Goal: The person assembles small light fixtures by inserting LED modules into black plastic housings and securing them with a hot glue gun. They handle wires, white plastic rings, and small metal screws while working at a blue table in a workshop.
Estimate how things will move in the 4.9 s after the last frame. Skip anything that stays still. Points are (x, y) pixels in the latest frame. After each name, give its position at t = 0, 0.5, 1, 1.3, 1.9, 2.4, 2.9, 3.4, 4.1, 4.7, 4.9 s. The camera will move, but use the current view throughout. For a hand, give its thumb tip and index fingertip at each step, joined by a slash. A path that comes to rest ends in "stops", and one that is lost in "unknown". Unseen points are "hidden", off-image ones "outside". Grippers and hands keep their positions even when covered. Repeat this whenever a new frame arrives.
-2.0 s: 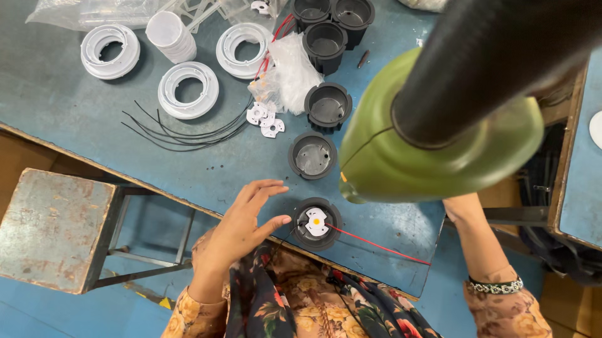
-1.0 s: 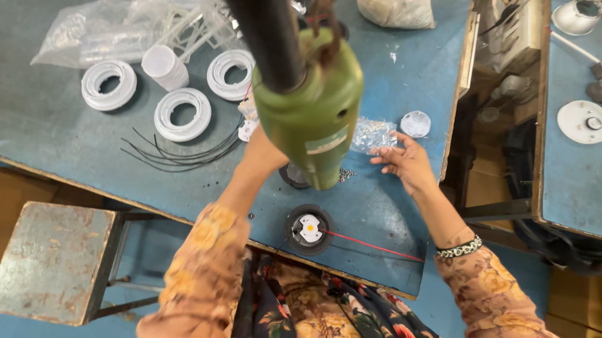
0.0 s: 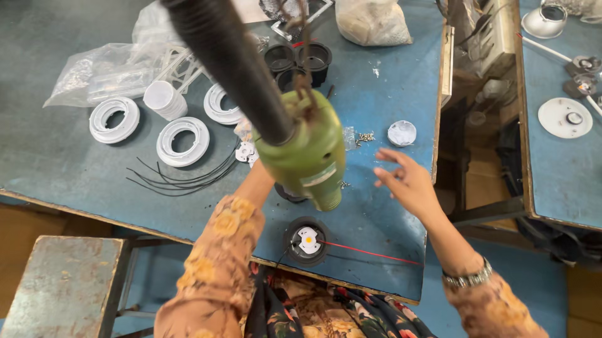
green electric screwdriver: (304, 150) (304, 150) (304, 150) (304, 150) (360, 138) (360, 193) (356, 208) (354, 210) (362, 212) (403, 215) (407, 219)
left hand: (317, 141)/(318, 132) (330, 181)/(327, 182) (333, 176)/(330, 172) (293, 213)/(295, 203) (274, 240)/(278, 235) (297, 232)/(297, 229) (302, 234)/(302, 230) (304, 233)/(306, 228) (292, 234)/(292, 222) (297, 223)/(297, 221) (298, 224)/(298, 220)
right hand: (379, 173)/(383, 152) (389, 211)/(387, 200) (386, 210)/(385, 203) (394, 192)/(390, 188) (354, 164)/(358, 102) (350, 233)/(351, 159) (390, 245)/(353, 177) (391, 247)/(354, 177) (408, 245)/(367, 178) (441, 253)/(410, 181) (454, 259)/(420, 186)

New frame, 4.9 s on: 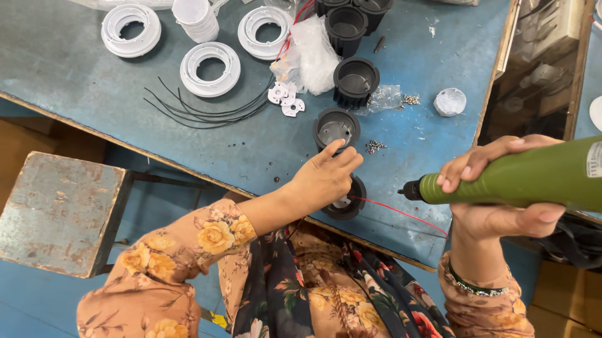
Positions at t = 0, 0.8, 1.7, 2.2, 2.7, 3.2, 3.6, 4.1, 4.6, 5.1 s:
green electric screwdriver: (517, 177) (504, 196) (492, 187) (453, 187) (430, 190) (425, 189) (427, 187) (430, 185) (531, 169) (566, 188)
left hand: (336, 178)/(336, 175) (357, 193)/(363, 191) (356, 196)/(364, 170) (349, 196)/(359, 173) (347, 197)/(360, 178) (334, 223)/(339, 203) (343, 208)/(344, 209) (345, 210)/(346, 210) (346, 221)/(355, 198) (373, 144)/(370, 148)
right hand: (566, 222)/(513, 149) outside/(522, 169) (554, 237)/(489, 153) (464, 228)/(428, 161) (443, 227)/(417, 165) (440, 226)/(414, 165) (450, 225)/(415, 166) (464, 220)/(417, 163) outside/(538, 163) outside/(545, 178)

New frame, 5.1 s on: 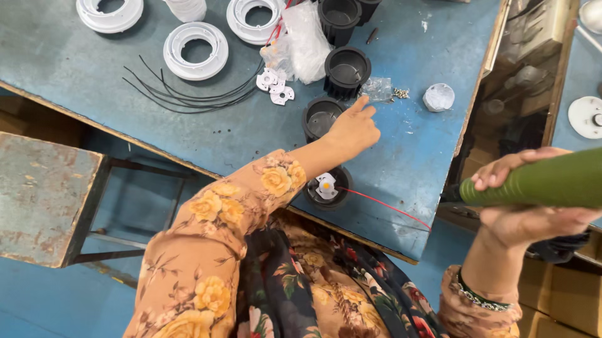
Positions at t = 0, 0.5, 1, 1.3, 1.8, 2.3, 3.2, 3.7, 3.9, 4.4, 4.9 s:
green electric screwdriver: (546, 183) (520, 178) (480, 154) (472, 151) (442, 147) (435, 153) (469, 147) (424, 130) (414, 129) (407, 133) (397, 137)
left hand: (361, 137)/(358, 141) (371, 159)/(368, 153) (343, 172)/(345, 162) (340, 170)/(344, 153) (332, 171)/(337, 147) (326, 171)/(333, 155) (324, 199)/(335, 185) (319, 204)/(326, 191) (319, 202)/(326, 191) (319, 202)/(328, 188) (330, 203)/(335, 183)
right hand: (587, 228)/(525, 174) outside/(520, 166) (587, 205)/(474, 140) (575, 200)/(464, 140) (466, 180)/(404, 135) (455, 190)/(397, 143) (521, 186)/(445, 138) (449, 167)/(383, 133) (439, 160)/(376, 132) (432, 161)/(371, 137) (421, 164)/(362, 139)

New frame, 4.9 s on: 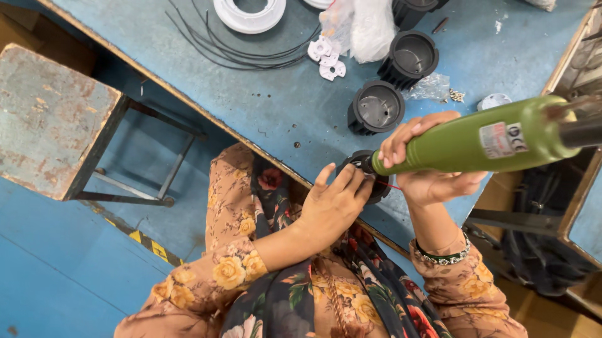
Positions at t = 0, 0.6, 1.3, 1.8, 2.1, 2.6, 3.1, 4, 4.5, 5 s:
green electric screwdriver: (466, 143) (462, 141) (453, 149) (447, 146) (449, 144) (454, 144) (444, 145) (445, 138) (453, 146) (522, 145)
left hand: (357, 196)/(367, 176) (356, 184)/(360, 174) (338, 210)/(351, 188) (355, 195)/(354, 184) (358, 198)/(354, 187) (346, 223)/(360, 199) (347, 235)/(363, 218) (365, 208)/(365, 193) (362, 206)/(364, 189) (348, 183)/(356, 151)
right hand: (492, 179)/(420, 136) (493, 172)/(423, 128) (497, 184)/(426, 134) (497, 171)/(423, 131) (493, 172)/(421, 131) (497, 178)/(425, 133) (499, 182)/(424, 135) (522, 174)/(430, 139) (558, 170)/(447, 145) (576, 187)/(536, 119)

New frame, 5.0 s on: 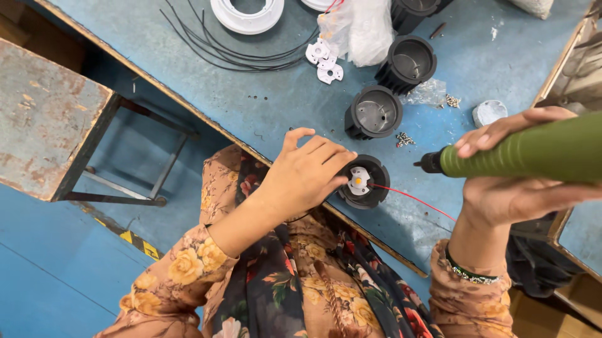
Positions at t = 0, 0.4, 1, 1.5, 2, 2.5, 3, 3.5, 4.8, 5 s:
green electric screwdriver: (531, 152) (451, 138) (451, 138) (451, 138) (451, 138) (451, 138) (476, 104) (491, 165) (498, 156) (486, 153)
left hand: (345, 185)/(355, 153) (352, 218)/(355, 151) (351, 201)/(353, 157) (354, 200)/(354, 156) (353, 201)/(356, 157) (351, 206)/(354, 157) (357, 247)/(367, 200) (352, 210)/(359, 188) (344, 204)/(360, 187) (344, 204)/(360, 187)
right hand: (570, 196)/(533, 129) (352, 215)/(371, 176) (353, 207)/(364, 178) (354, 206)/(362, 181) (361, 206)/(361, 186) (378, 215)/(398, 181) (547, 146)/(516, 90) (570, 194)/(488, 134) (482, 188)/(404, 134) (474, 184)/(395, 132)

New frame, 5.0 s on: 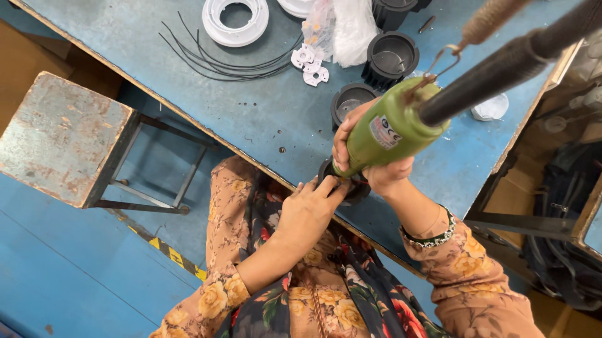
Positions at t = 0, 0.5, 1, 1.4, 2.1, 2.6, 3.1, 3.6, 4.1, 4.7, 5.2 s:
green electric screwdriver: (388, 130) (389, 131) (465, 143) (436, 190) (403, 192) (389, 189) (377, 172) (404, 181) (455, 202) (359, 151) (346, 138)
black housing with wired LED module: (344, 180) (346, 183) (348, 180) (343, 186) (340, 184) (339, 181) (338, 178) (342, 179) (324, 176) stops
left hand: (329, 200)/(345, 182) (330, 202)/(347, 184) (331, 206)/(346, 179) (349, 225)/(334, 154) (347, 208)/(338, 156) (347, 206)/(337, 155) (345, 207)/(337, 154) (347, 206)/(341, 151) (296, 190)/(295, 133) (323, 210)/(304, 163) (323, 207)/(304, 160)
right hand: (416, 165)/(353, 123) (418, 168)/(346, 133) (516, 172)/(432, 114) (549, 236)/(444, 173) (519, 253)/(451, 176) (491, 255)/(439, 180) (486, 206)/(429, 182) (543, 235)/(458, 176) (598, 272)/(495, 191) (461, 196)/(394, 142) (499, 163)/(388, 141)

